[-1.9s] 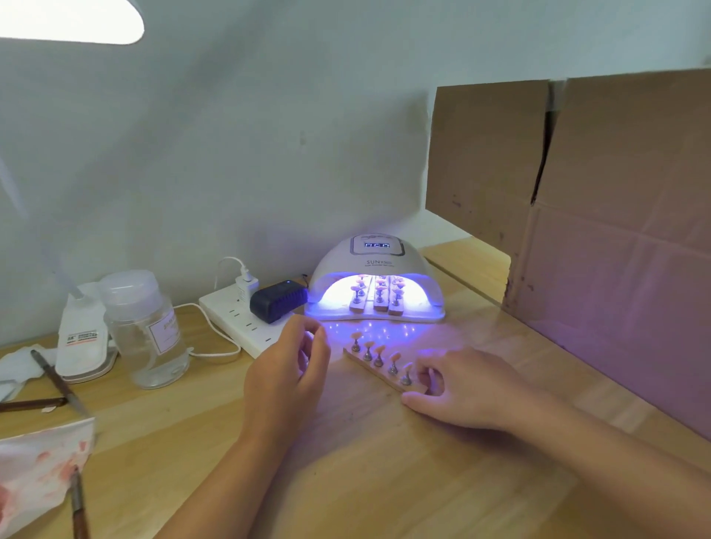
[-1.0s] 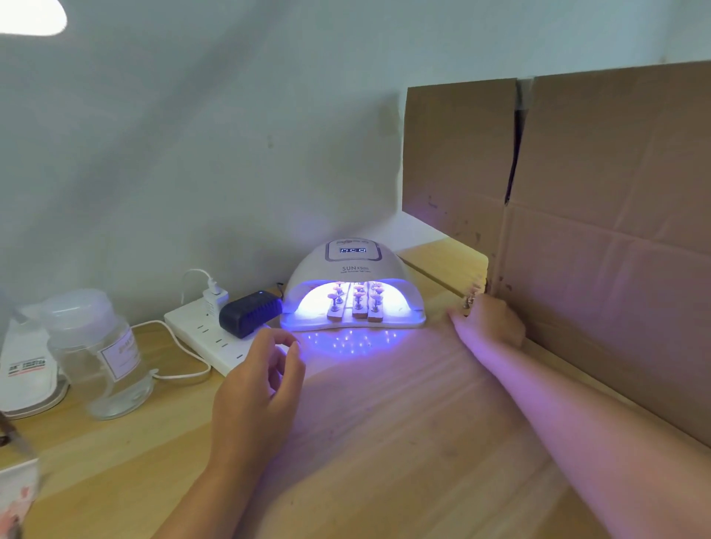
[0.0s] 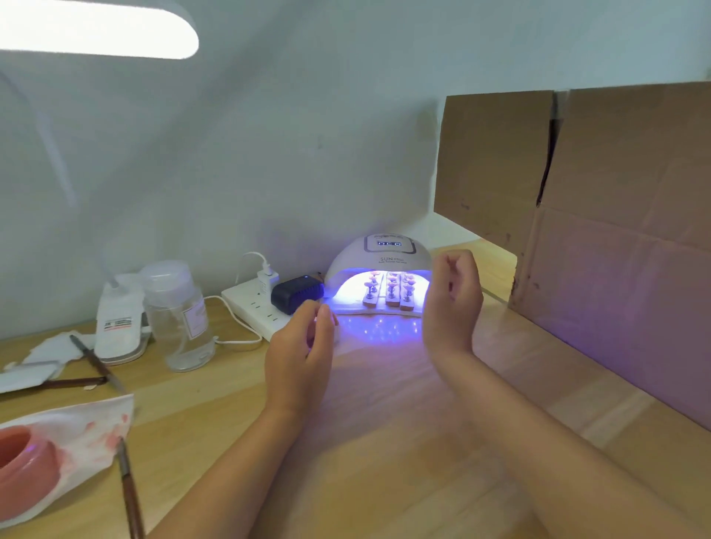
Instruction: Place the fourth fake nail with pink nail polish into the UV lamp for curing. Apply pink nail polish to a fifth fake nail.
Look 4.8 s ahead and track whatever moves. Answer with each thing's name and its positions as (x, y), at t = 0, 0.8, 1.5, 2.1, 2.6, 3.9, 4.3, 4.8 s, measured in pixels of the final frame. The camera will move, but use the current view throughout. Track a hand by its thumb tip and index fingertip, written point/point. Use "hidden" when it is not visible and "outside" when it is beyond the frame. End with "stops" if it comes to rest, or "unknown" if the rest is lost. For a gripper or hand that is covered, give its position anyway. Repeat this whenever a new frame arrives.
brown-handled nail brush: (131, 502) outside (55, 460) (121, 360) (105, 369) (66, 364) (90, 353) (99, 348)
fake nail on small metal stand: hidden outside outside outside outside (19, 528) stops
left hand: (326, 308)/(328, 333) outside outside outside outside outside outside outside
right hand: (435, 262)/(432, 274) (54, 519)/(114, 509) (33, 406)/(44, 427) (111, 359)/(74, 349) (58, 321)/(58, 366) (21, 335)/(60, 370) (48, 326)/(74, 358) (62, 321)/(78, 355)

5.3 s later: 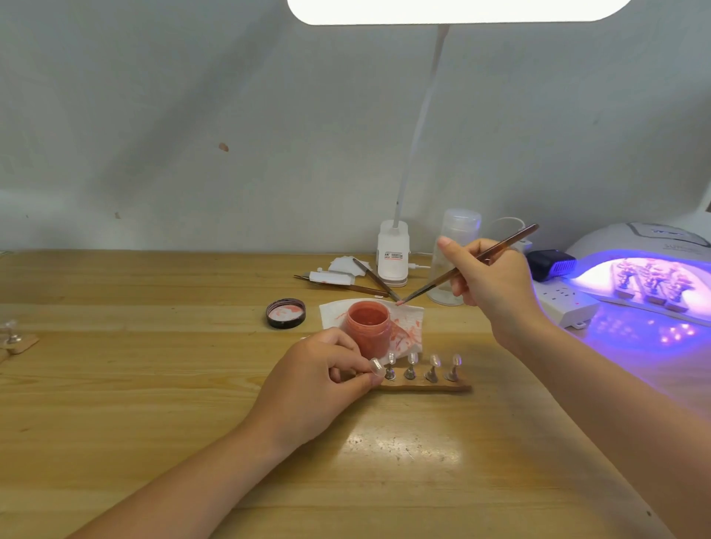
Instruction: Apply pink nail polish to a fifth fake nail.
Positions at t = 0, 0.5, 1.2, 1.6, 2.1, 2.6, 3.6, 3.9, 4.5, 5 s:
brown-handled nail brush: (469, 264) (473, 339) (477, 387) (479, 385) (476, 381) (489, 379) (490, 391) (491, 390) (489, 383) (492, 389)
fake nail on small metal stand: (375, 367) (372, 358) stops
left hand: (386, 379)/(388, 378) (377, 370)/(381, 369) (364, 363)/(380, 357) (368, 360)/(379, 352) (373, 360)/(381, 350) (375, 359)/(379, 350) (379, 365)/(384, 353) stops
right hand: (440, 234)/(447, 265) (427, 315)/(419, 309) (434, 333)/(398, 360) (438, 334)/(404, 368) (443, 325)/(406, 357) (457, 324)/(413, 359) (447, 331)/(415, 381) (448, 330)/(413, 375) (446, 324)/(410, 371) (451, 330)/(414, 377)

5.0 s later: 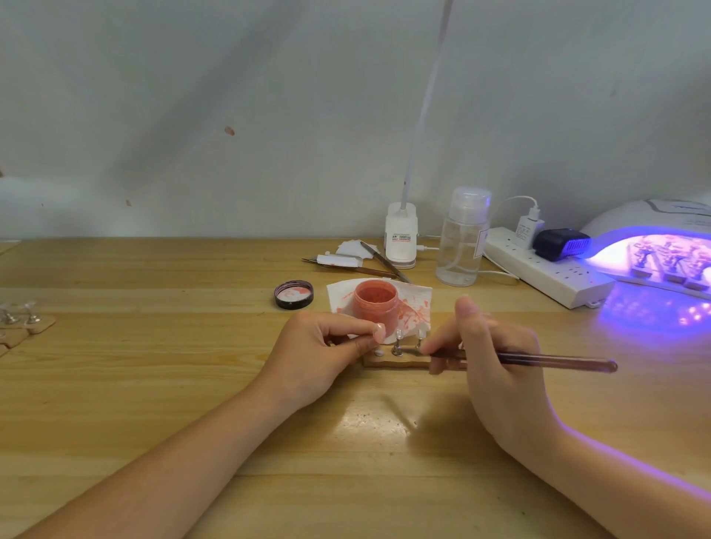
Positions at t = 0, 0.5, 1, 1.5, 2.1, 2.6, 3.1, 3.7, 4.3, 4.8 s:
brown-handled nail brush: (500, 358) (497, 355) (483, 356) (481, 357) (487, 354) (501, 347) (503, 350) (503, 350) (504, 349) (496, 347)
right hand: (458, 300)/(420, 348) (456, 299)/(418, 351) (441, 305)/(409, 344) (440, 306)/(409, 343) (444, 301)/(412, 344) (456, 292)/(422, 340) (462, 288)/(428, 351) (456, 289)/(424, 351) (459, 290)/(424, 349) (447, 287)/(418, 349)

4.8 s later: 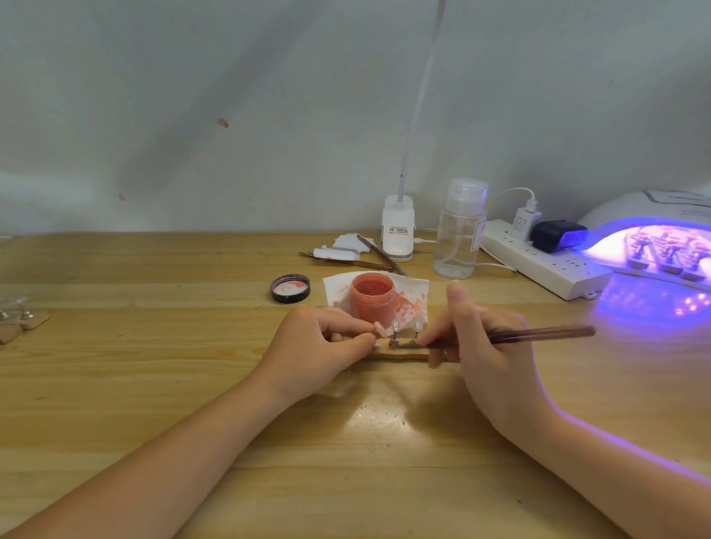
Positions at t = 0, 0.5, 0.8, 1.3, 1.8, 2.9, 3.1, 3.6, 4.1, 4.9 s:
brown-handled nail brush: (493, 338) (496, 338) (498, 334) (488, 341) (500, 336) (478, 340) (496, 343) (479, 339) (494, 338) (496, 335)
fake nail on small metal stand: (380, 330) (381, 330) (378, 326) (377, 323) (377, 324) (375, 320) (374, 317) (378, 320) (377, 322) (380, 327)
right hand: (444, 279)/(415, 340) (457, 282)/(420, 323) (464, 275)/(420, 318) (447, 288)/(412, 334) (462, 276)/(417, 328) (432, 287)/(402, 324) (454, 285)/(418, 343) (433, 287)/(401, 319) (453, 275)/(416, 336) (460, 276)/(419, 326)

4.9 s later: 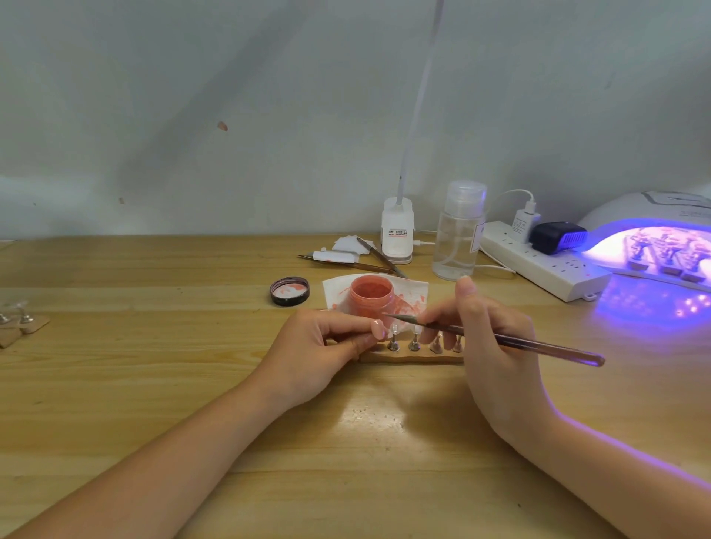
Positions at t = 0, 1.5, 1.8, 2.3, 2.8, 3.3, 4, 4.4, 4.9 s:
brown-handled nail brush: (494, 338) (507, 342) (512, 327) (443, 333) (441, 340) (455, 342) (493, 316) (433, 234) (396, 241)
fake nail on small metal stand: (393, 339) (393, 339) (393, 339) (393, 339) (393, 339) (401, 336) (373, 313) (359, 304) (357, 303)
left hand: (377, 337)/(392, 332) (376, 339)/(394, 334) (372, 328)/(388, 329) (384, 344)/(388, 341) (382, 345)/(384, 322) (389, 346)/(376, 318) (380, 326)/(386, 322) (365, 314)/(367, 307) (363, 310)/(365, 304)
right hand: (458, 279)/(418, 329) (460, 282)/(426, 344) (498, 267)/(439, 288) (392, 328)/(401, 309) (388, 334)/(399, 319) (396, 335)/(408, 315) (419, 276)/(412, 266) (387, 225)/(382, 255) (351, 248)/(383, 264)

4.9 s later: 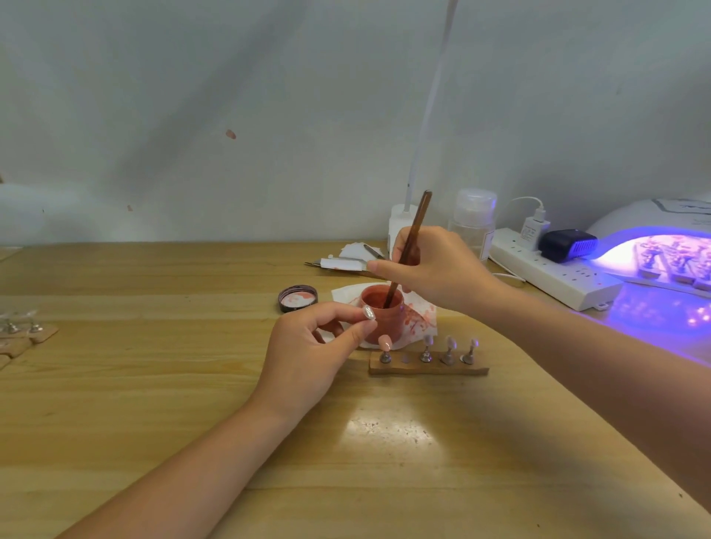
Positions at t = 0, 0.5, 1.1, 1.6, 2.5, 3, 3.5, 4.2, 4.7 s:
brown-handled nail brush: (407, 251) (461, 236) (465, 249) (508, 274) (504, 342) (501, 340) (501, 336) (494, 334) (495, 330)
fake nail on small metal stand: (369, 315) (369, 313) (369, 314) (373, 315) (376, 317) (378, 321) stops
left hand: (374, 322)/(377, 316) (372, 321)/(378, 312) (372, 323)/(378, 315) (370, 324)/(380, 312) (377, 325)/(384, 313) (383, 326)/(388, 315) (385, 330)/(391, 319) (387, 329)/(396, 318) (378, 330)/(389, 320)
right hand: (361, 258)/(393, 274) (419, 228)/(438, 244) (428, 232)/(444, 251) (460, 247)/(461, 267) (456, 280)/(421, 331) (454, 277)/(423, 326) (464, 275)/(423, 328) (449, 274)/(418, 323) (458, 273)/(420, 318)

